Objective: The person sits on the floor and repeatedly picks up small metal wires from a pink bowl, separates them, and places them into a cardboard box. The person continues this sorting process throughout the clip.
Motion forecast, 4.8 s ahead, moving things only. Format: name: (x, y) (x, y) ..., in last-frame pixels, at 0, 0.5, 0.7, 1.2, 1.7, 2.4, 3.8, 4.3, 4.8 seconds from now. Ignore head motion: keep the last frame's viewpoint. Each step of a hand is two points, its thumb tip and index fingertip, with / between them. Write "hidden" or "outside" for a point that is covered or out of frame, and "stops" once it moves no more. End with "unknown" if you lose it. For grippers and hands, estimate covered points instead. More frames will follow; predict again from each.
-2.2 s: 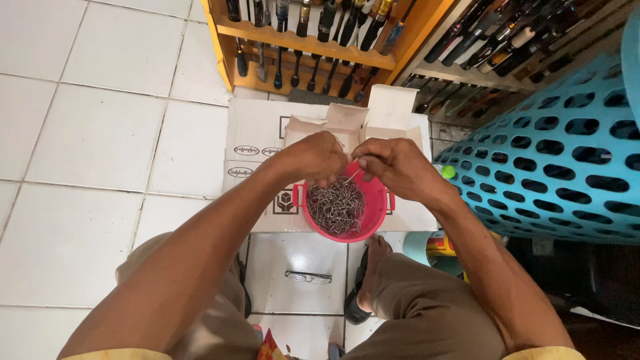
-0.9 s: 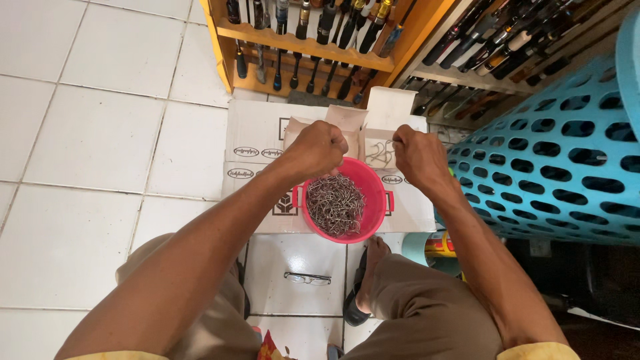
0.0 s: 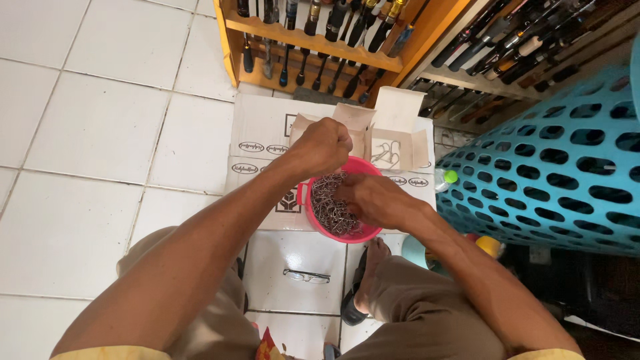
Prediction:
small metal fish hook: hidden hidden hidden hidden (349, 179) (352, 179) (353, 150) (354, 148) (381, 131)
left hand: (342, 147)/(348, 153) (342, 147)/(347, 155) (343, 149)/(347, 158) (341, 146)/(347, 154) (341, 161)/(345, 169) (343, 179)/(346, 187) (348, 138)/(354, 142) (347, 144)/(352, 138) (344, 144)/(349, 138)
right hand: (350, 208)/(341, 201) (339, 214)/(331, 212) (338, 213)/(329, 211) (339, 215)/(332, 216) (362, 174)/(359, 176) (363, 171)/(361, 177) (357, 166)/(357, 168) (357, 162)/(357, 165) (384, 148)/(385, 151)

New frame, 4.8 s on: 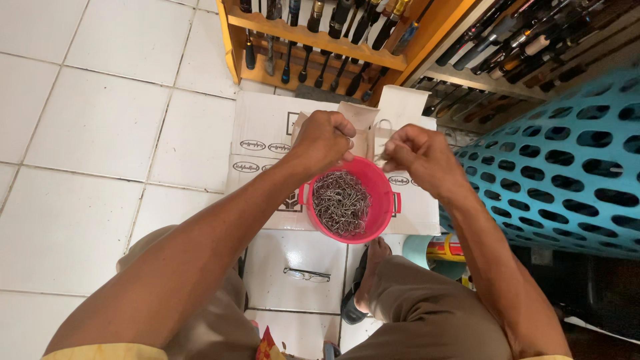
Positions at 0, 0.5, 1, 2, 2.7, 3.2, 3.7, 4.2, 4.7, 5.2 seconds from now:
small metal fish hook: (384, 129) (386, 152) hidden hidden hidden hidden hidden hidden hidden hidden
small metal fish hook: hidden hidden hidden hidden (358, 176) (358, 158) (355, 160) (339, 140) (326, 135) hidden
left hand: (347, 142)/(352, 136) (351, 144)/(356, 138) (349, 143)/(354, 138) (344, 142)/(355, 142) (354, 176)/(363, 174) (351, 157)/(359, 154) (347, 159)/(353, 158) (309, 105)/(320, 105) (316, 107)/(325, 108) (319, 110)/(328, 111)
right hand: (388, 146)/(388, 149) (395, 148)/(391, 149) (352, 182)/(343, 177) (359, 194)/(348, 186) (366, 178)/(357, 160) (366, 161)/(362, 168) (358, 162)/(356, 171) (347, 146)/(342, 146) (328, 130)/(324, 130) (333, 165)/(324, 164)

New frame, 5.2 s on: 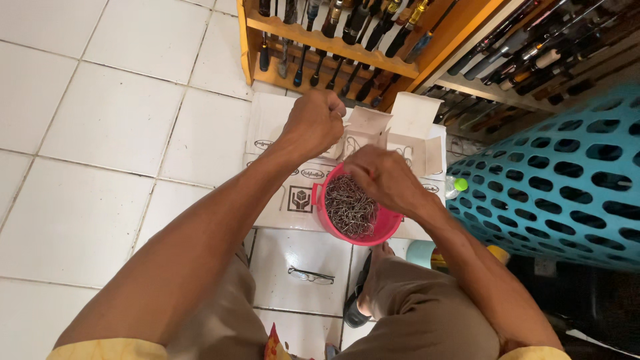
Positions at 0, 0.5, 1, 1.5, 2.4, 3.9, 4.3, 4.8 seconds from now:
small metal fish hook: hidden hidden hidden (362, 177) (375, 147) hidden hidden hidden
left hand: (334, 114)/(343, 115) (342, 125)/(351, 128) (343, 135)/(348, 142) (355, 164)/(361, 161) (343, 143)/(350, 140) (335, 142)/(348, 147) stops
right hand: (347, 168)/(338, 167) (348, 199)/(343, 198) (360, 191)/(356, 193) (372, 169)/(365, 175) (385, 146)/(381, 143) (387, 137)/(377, 131) (352, 185)/(343, 186) (351, 202)/(347, 198)

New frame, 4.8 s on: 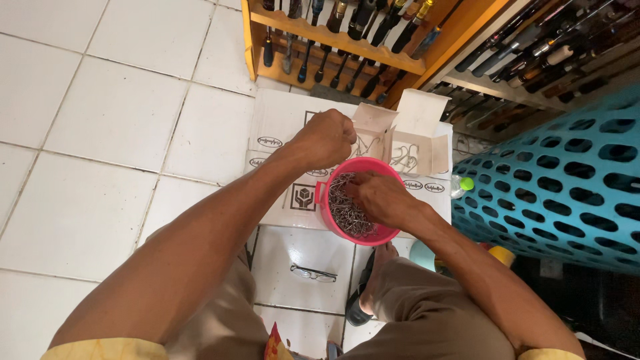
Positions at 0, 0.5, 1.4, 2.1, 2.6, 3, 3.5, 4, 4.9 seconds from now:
small metal fish hook: hidden hidden (362, 165) (363, 159) (381, 137) (380, 136) hidden hidden hidden
left hand: (342, 140)/(354, 145) (342, 143)/(354, 147) (356, 165)/(366, 161) (352, 162)/(362, 160) (344, 148)/(354, 148) (343, 144)/(353, 146) (345, 143)/(354, 147) (352, 149)/(361, 158) (346, 146)/(357, 154)
right hand: (355, 201)/(351, 197) (366, 188)/(361, 185) (368, 169)/(364, 170) (363, 165)/(360, 170) (394, 137)/(389, 139) (394, 138)/(390, 129) (383, 164)/(369, 159) (377, 202)/(364, 201) (357, 202)/(346, 201)

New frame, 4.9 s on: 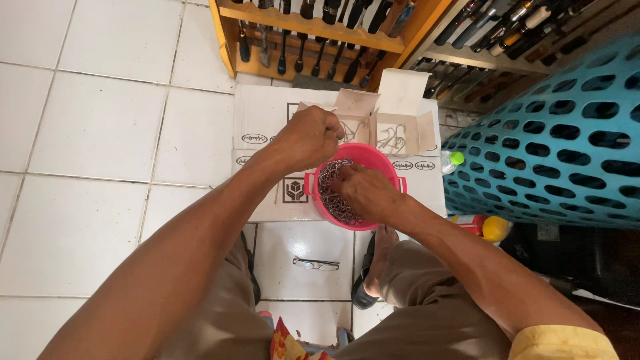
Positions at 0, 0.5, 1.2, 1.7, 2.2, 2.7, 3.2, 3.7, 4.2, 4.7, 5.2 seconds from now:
small metal fish hook: hidden hidden (351, 166) (350, 164) (395, 129) (399, 131) hidden hidden hidden hidden hidden
left hand: (329, 134)/(342, 141) (328, 134)/(341, 141) (341, 154)/(349, 153) (347, 156)/(355, 161) (334, 141)/(343, 145) (333, 141)/(343, 148) (333, 141)/(343, 149) (332, 146)/(341, 151) (334, 147)/(342, 153) (334, 149)/(344, 155) (336, 152)/(343, 161)
right hand: (348, 189)/(338, 189) (356, 182)/(350, 188) (365, 164)/(354, 161) (360, 162)/(351, 157) (413, 126)/(404, 122) (413, 127)/(407, 121) (378, 166)/(365, 160) (358, 185)/(348, 182) (348, 202)/(340, 197) (358, 188)/(351, 189) (363, 182)/(358, 180)

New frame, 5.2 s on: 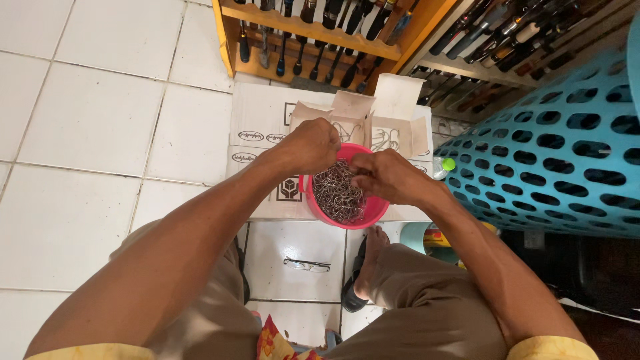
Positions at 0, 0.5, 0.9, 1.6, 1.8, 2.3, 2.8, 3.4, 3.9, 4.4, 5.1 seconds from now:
left hand: (331, 151)/(338, 160) (331, 154)/(338, 163) (330, 157)/(339, 168) (341, 174)/(345, 173) (341, 172)/(346, 175) (344, 169)/(348, 173) (347, 167)/(352, 171) (349, 165)/(354, 171) (349, 164)/(352, 168) (346, 158)/(350, 164) (350, 136)/(347, 157)
right hand: (357, 181)/(352, 179) (361, 176)/(352, 173) (360, 175)/(350, 176) (357, 175)/(348, 165) (360, 173)/(349, 162) (367, 172)/(356, 169) (363, 177)/(362, 183) (360, 179)/(359, 184) (362, 183)/(359, 189) (355, 165)/(353, 166) (363, 160)/(354, 168)

